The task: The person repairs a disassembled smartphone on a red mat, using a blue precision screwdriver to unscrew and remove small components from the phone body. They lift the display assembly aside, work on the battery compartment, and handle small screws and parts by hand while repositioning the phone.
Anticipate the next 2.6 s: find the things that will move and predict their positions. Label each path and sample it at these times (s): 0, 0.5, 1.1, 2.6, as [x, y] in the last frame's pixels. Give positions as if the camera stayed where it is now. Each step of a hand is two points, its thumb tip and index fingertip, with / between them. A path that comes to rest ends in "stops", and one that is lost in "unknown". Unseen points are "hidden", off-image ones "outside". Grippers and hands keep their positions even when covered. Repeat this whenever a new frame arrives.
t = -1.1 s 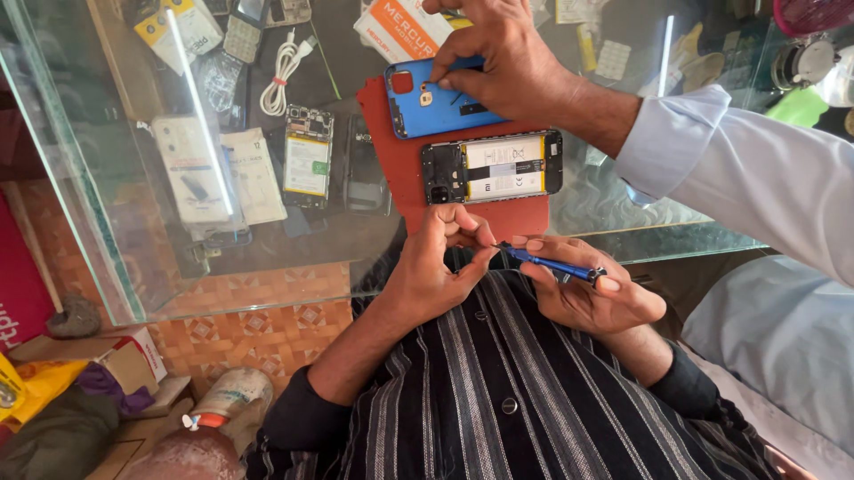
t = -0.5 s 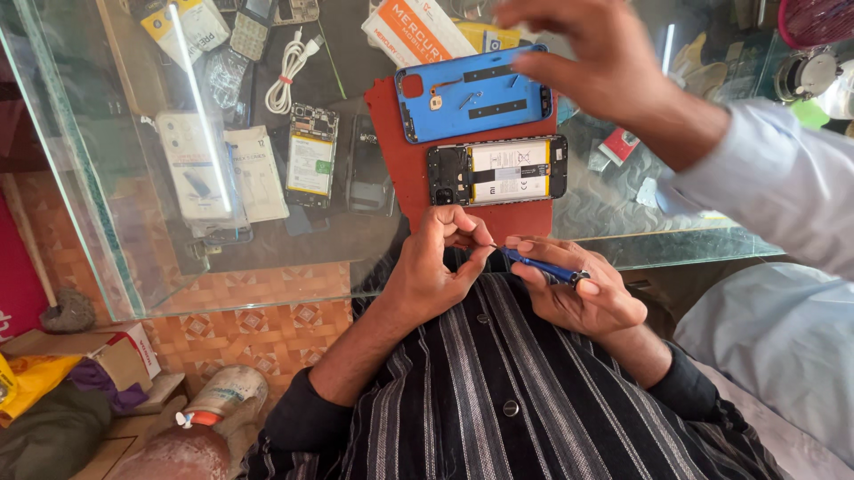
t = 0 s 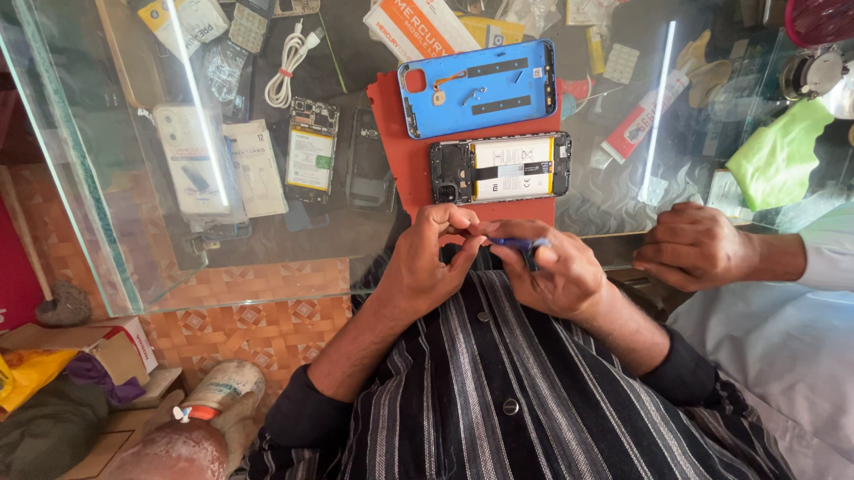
blue precision screwdriver: [514, 243] [508, 191] [493, 163] [476, 165]
left hand: [478, 237]/[457, 216] [469, 198]/[442, 169] [451, 187]/[439, 150] [441, 181]/[428, 156]
right hand: [496, 245]/[546, 245] [498, 194]/[533, 196] [493, 169]/[514, 162] [471, 177]/[503, 158]

